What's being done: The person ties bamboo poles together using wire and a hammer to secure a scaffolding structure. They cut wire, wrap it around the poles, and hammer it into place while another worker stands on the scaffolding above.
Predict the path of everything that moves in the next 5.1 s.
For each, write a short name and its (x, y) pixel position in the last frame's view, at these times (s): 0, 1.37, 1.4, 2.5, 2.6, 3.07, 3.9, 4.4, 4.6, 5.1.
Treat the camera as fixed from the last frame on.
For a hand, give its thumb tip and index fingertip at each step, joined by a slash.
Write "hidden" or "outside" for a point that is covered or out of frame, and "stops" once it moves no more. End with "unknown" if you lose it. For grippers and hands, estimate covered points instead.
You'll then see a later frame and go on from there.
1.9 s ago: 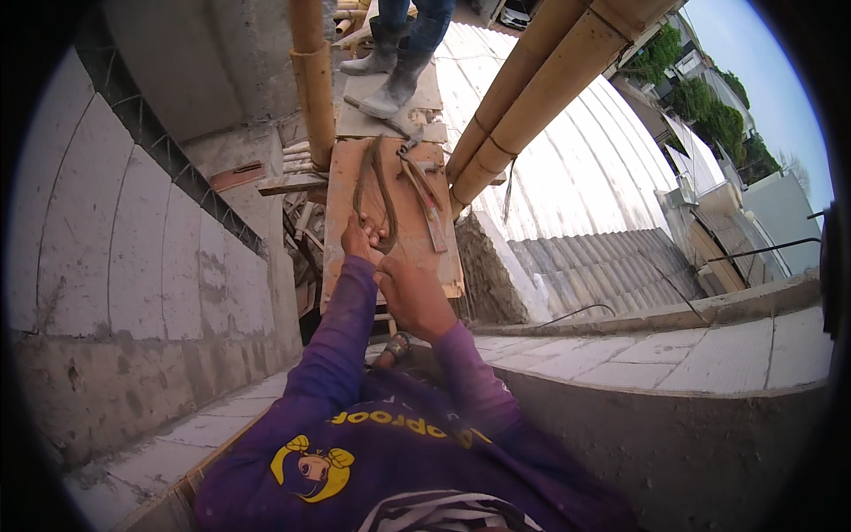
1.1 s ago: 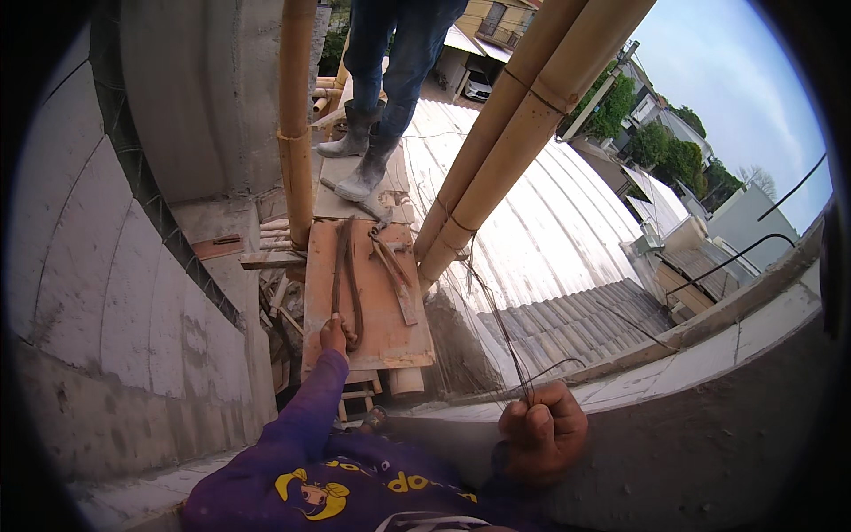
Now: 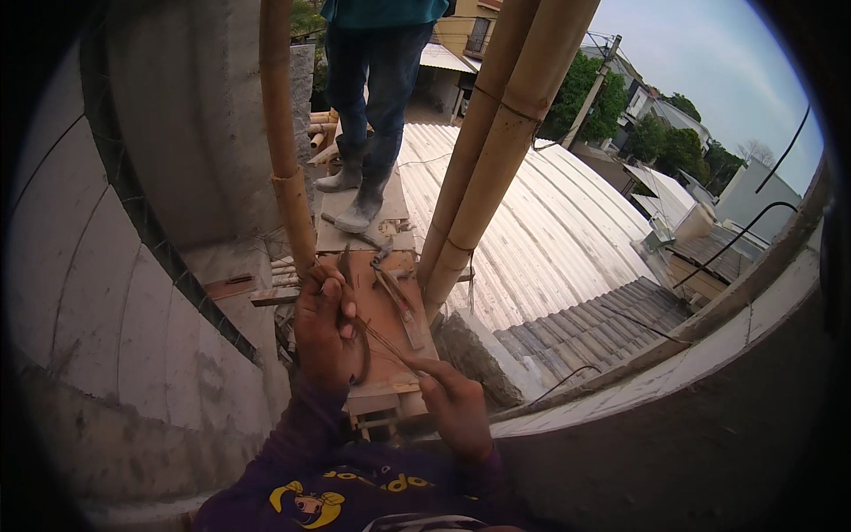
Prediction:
long thin wire strands: (379, 338) (327, 362) (331, 361) (362, 339) (361, 336) (382, 335) (377, 336) hidden hidden hidden
left hand: (328, 278)/(338, 275) (275, 280)/(280, 283) (286, 286)/(290, 289) (356, 331)/(356, 338) (353, 327)/(354, 336) (286, 271)/(282, 273) (282, 283)/(285, 281) unknown
right hand: (421, 379)/(410, 367) (386, 390)/(379, 397) (391, 387)/(386, 395) (360, 349)/(359, 343) (361, 345)/(361, 341) (384, 340)/(383, 344) (379, 340)/(378, 344) stops

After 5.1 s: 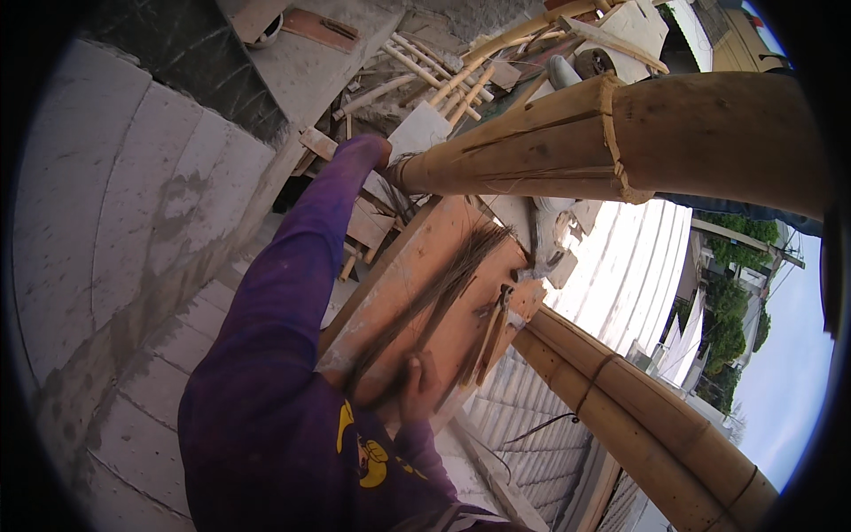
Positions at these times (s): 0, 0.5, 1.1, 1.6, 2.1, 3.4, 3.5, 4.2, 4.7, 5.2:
long thin wire strands: hidden (415, 342) (429, 345) (424, 425) (476, 495) outside outside outside outside outside
right hand: (414, 359)/(410, 357) (410, 356)/(408, 352) (424, 357)/(417, 350) (416, 448)/(397, 437) (474, 503)/(501, 466) unknown

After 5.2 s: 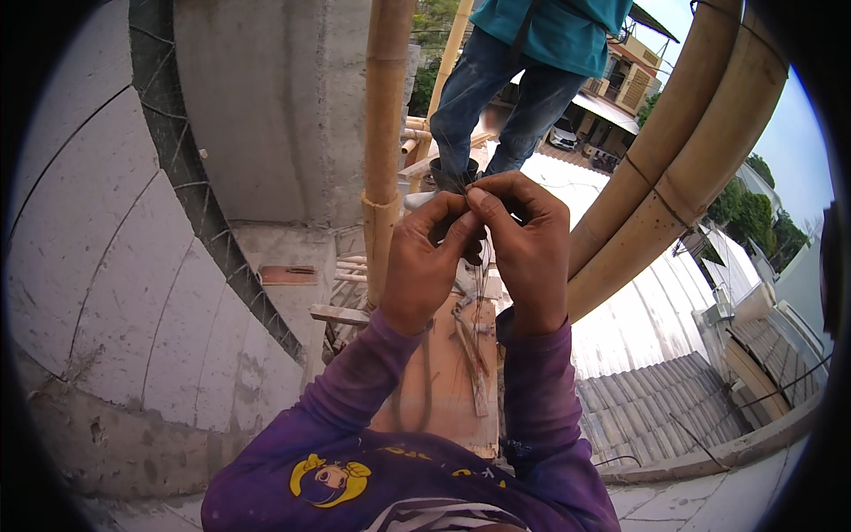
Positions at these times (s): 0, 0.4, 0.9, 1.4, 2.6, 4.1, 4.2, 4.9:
long thin wire strands: (479, 259) (477, 270) (453, 224) (411, 229) (391, 299) (406, 210) (365, 245) (411, 235)
left hand: (479, 211)/(482, 216) (469, 192)/(480, 194) (437, 174)/(450, 183) (314, 114)/(329, 114) (367, 130)/(382, 130) (318, 98)/(338, 93) (323, 93)/(339, 92) (306, 136)/(330, 140)
right hand: (478, 195)/(476, 191) (450, 153)/(446, 150) (462, 238)/(454, 222) (463, 294)/(457, 280) (411, 366)/(406, 379) (431, 245)/(429, 254) (391, 306)/(387, 311) (444, 285)/(440, 277)

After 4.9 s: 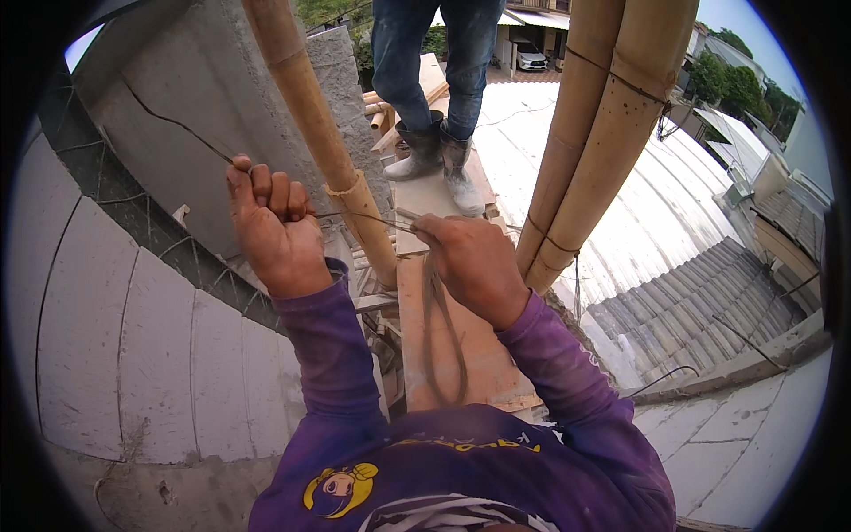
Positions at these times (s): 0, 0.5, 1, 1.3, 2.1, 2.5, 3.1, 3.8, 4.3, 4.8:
long thin wire strands: (359, 215) (321, 307) (354, 206) (356, 235) (337, 312) (313, 286) (348, 212) (331, 224) (280, 171) (297, 130)
left hand: (226, 170)/(247, 163) (210, 157)/(220, 166) (196, 183)/(205, 186) (222, 172)/(229, 174) (218, 158)/(230, 162) (196, 176)/(200, 178) (182, 183)/(187, 184) (161, 181)/(169, 180) (140, 113)/(152, 108) (178, 64)/(196, 55)
right hand: (415, 250)/(410, 244) (393, 283)/(384, 302) (472, 205)/(448, 219) (474, 283)/(458, 310) (420, 358)/(420, 364) (416, 354)/(416, 351) (553, 259)/(525, 288) (491, 261)/(496, 260) (463, 273)/(468, 273) (427, 217)/(440, 154)

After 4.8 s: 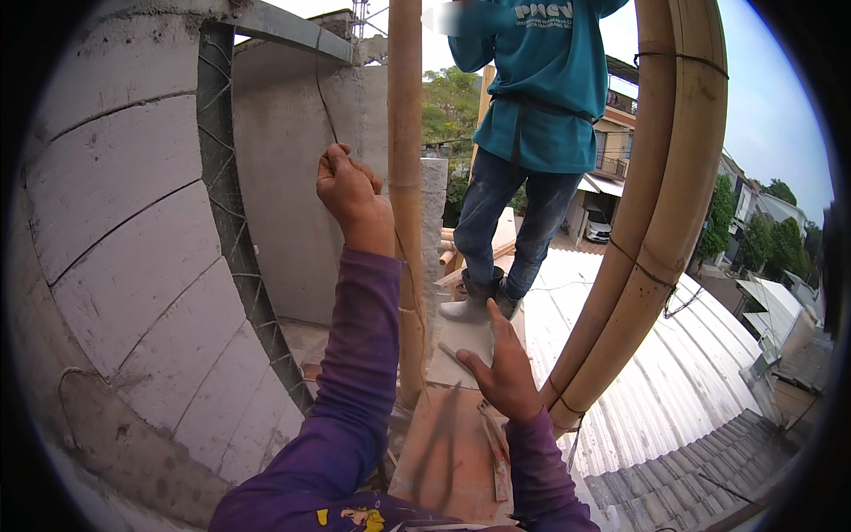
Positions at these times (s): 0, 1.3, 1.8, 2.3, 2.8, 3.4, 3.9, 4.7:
left hand: (330, 144)/(346, 147) (446, 146)/(424, 130) (415, 186)/(385, 169) (411, 190)/(383, 170) (414, 189)/(386, 171) (412, 178)/(377, 166) (409, 190)/(379, 171) (393, 191)/(366, 173)
right hand: (467, 350)/(492, 304) (563, 208)/(579, 178) (562, 361)/(561, 350) (536, 417)/(537, 409) (526, 437)/(525, 421) (521, 470)/(527, 461) (494, 459)/(514, 448) (503, 450)/(517, 445)

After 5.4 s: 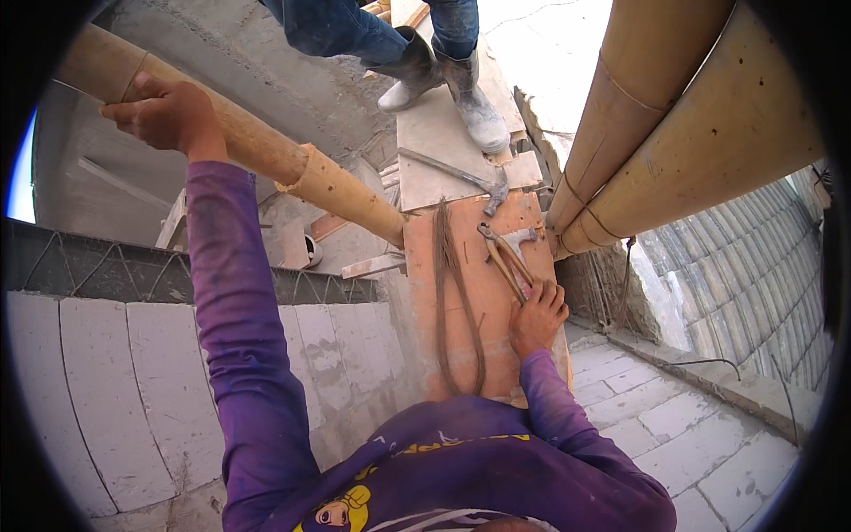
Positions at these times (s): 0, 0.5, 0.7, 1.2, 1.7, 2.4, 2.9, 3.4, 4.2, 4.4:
folded bundle of tie wire: (455, 299) (455, 299) (455, 299) (437, 322) (374, 369) (361, 403) (333, 435) (342, 436) (338, 434) (335, 436)
left hand: (137, 84)/(98, 120) (161, 150)/(141, 143) (329, 261)/(328, 251) (449, 339)/(441, 348) (403, 341)/(430, 324) (407, 364)/(425, 348) (374, 363)/(404, 328) (403, 382)/(415, 335) (392, 379)/(413, 326) (394, 376)/(409, 334)
right hand: (516, 303)/(538, 280) (519, 295)/(540, 271) (486, 337)/(503, 321) (464, 394)/(470, 380) (432, 380)/(440, 372) (522, 285)/(539, 259) (448, 347)/(457, 331) (429, 381)/(432, 375) (424, 385)/(426, 380) (423, 386)/(421, 384)

